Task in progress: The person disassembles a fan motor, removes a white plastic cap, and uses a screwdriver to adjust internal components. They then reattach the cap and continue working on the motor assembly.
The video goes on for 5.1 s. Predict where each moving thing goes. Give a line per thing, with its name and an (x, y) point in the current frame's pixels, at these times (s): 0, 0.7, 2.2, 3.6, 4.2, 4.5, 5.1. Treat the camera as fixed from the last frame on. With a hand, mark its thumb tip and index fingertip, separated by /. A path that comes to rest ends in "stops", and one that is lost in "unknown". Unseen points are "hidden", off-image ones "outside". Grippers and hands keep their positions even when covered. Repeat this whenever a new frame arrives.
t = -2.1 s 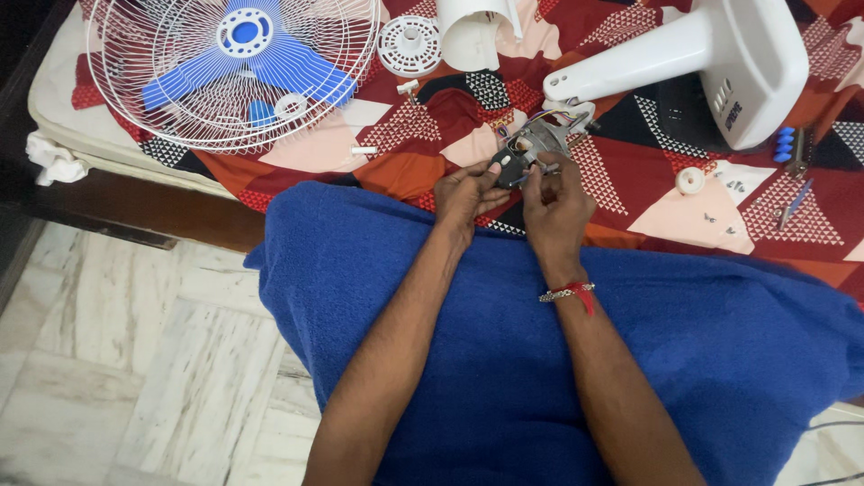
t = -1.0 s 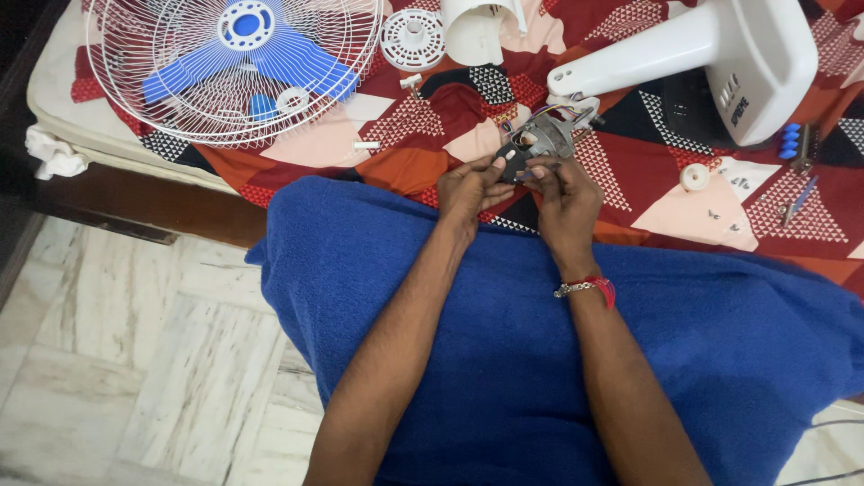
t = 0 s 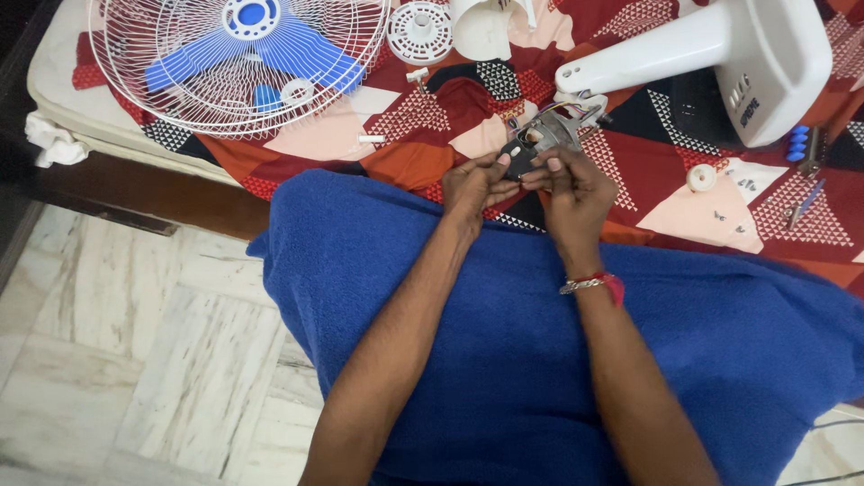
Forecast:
small screwdriver with blue shaft: (545, 185) (533, 180) (556, 188) (549, 182) (524, 180) stops
right hand: (553, 157)/(539, 152) (543, 161)/(536, 154) (532, 165)/(541, 154) (532, 159)/(539, 146) (532, 162)/(529, 156) (540, 164)/(536, 156) (540, 165)/(533, 161)

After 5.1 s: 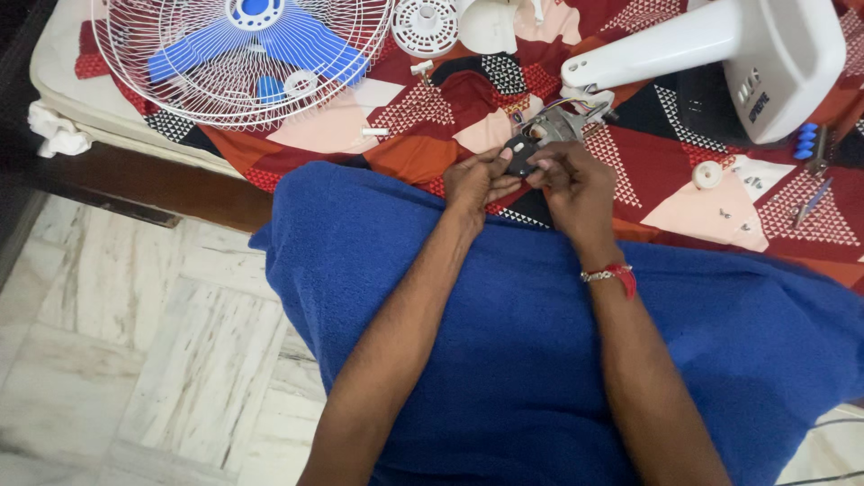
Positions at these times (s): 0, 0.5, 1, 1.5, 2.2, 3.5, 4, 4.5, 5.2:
small screwdriver with blue shaft: (529, 173) hidden hidden hidden hidden (529, 173) (527, 172) (537, 173) (550, 175)
right hand: (546, 160)/(539, 156) (534, 157)/(545, 143) (534, 158)/(540, 139) (533, 158)/(539, 135) (532, 159)/(543, 161) (535, 163)/(532, 155) (534, 159)/(537, 147) (543, 159)/(538, 144) (531, 157)/(548, 129)

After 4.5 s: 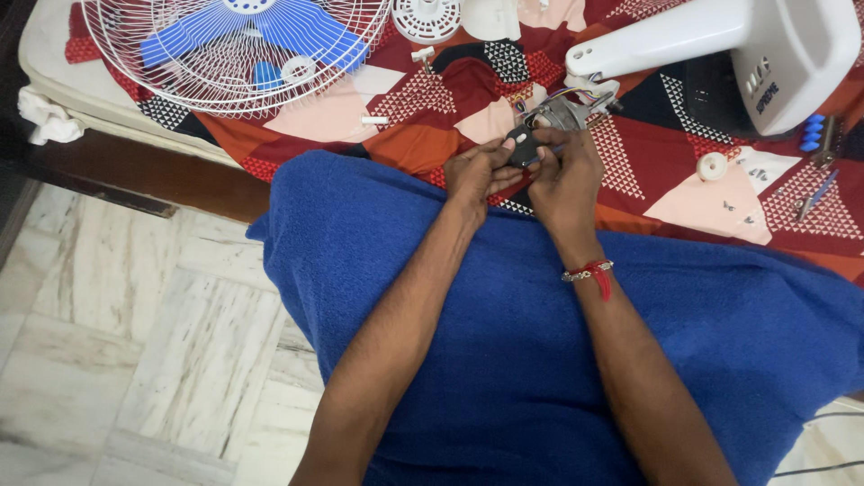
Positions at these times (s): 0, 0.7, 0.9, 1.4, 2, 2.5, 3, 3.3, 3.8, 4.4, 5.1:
small screwdriver with blue shaft: (539, 165) (553, 167) (560, 170) (559, 172) (540, 170) (539, 166) (551, 181) (548, 177) (544, 171) (538, 164) (540, 161)
right hand: (546, 150)/(540, 136) (534, 149)/(551, 120) (537, 145)/(553, 126) (550, 140)/(555, 122) (541, 149)/(543, 139) (548, 149)/(548, 143) (543, 151)/(550, 137) (542, 145)/(540, 145) (541, 144)/(535, 150) (544, 143)/(541, 166) (545, 144)/(540, 158)

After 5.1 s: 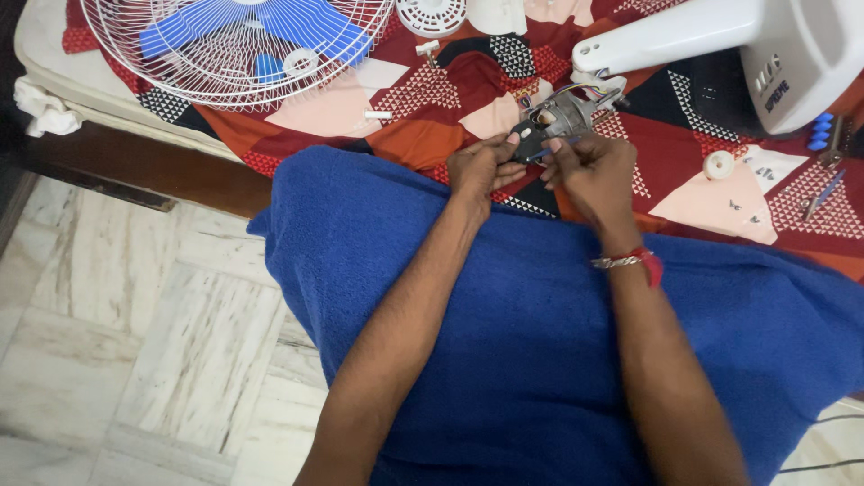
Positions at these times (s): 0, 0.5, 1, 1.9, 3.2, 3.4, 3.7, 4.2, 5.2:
small screwdriver with blue shaft: (547, 157) (572, 153) (569, 155) (548, 157) (547, 155) (540, 154) (541, 159) hidden hidden
right hand: (553, 139)/(547, 154) (548, 153)/(561, 152) (550, 158)/(558, 156) (555, 158)/(563, 156) (551, 159)/(557, 151) (551, 152)/(560, 145) (544, 152)/(552, 149) (556, 164)/(565, 156) (542, 157)/(547, 171)

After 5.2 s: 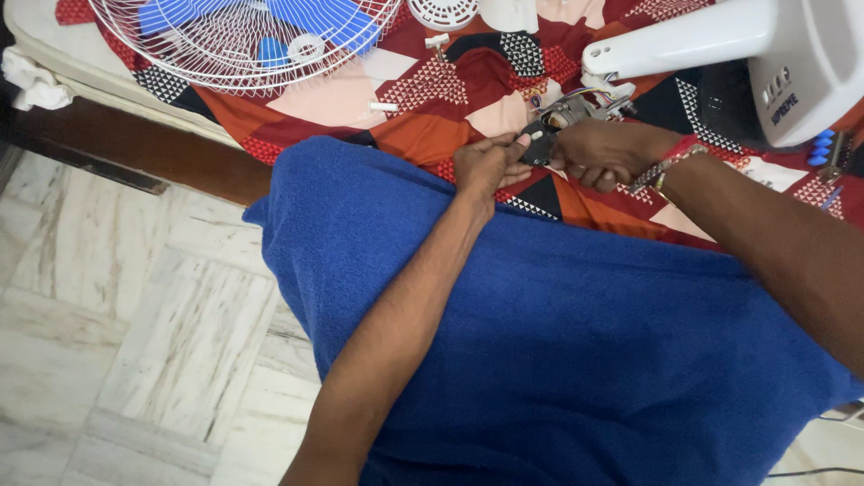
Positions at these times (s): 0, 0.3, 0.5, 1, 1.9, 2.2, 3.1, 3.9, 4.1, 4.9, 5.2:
right hand: (555, 156)/(558, 170) (546, 153)/(561, 165) (550, 153)/(564, 169) (542, 160)/(557, 172) (557, 159)/(570, 176) (557, 155)/(571, 151) (542, 152)/(562, 149) (547, 157)/(556, 163) (560, 177)/(550, 161) (552, 168)/(562, 160) (557, 170)/(570, 172)

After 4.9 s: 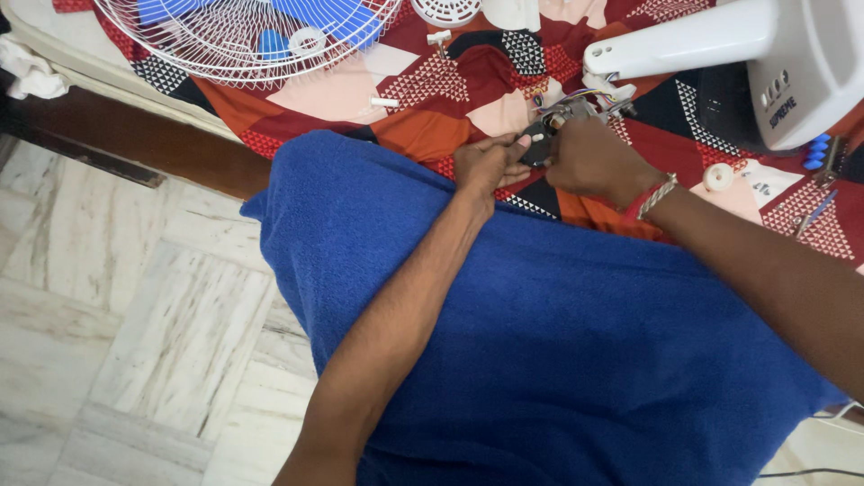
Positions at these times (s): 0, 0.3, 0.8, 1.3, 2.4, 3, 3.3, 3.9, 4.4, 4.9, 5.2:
small screwdriver with blue shaft: hidden hidden hidden hidden hidden (557, 168) (558, 169) (565, 163) (572, 159) (579, 166) (579, 165)
right hand: (553, 168)/(563, 160) (558, 170)/(572, 171) (545, 155)/(561, 162) (548, 165)/(550, 181) (547, 154)/(556, 177) (555, 167)/(563, 190) (557, 163)/(573, 177) (564, 171)/(574, 163) (556, 165)/(564, 161) stops

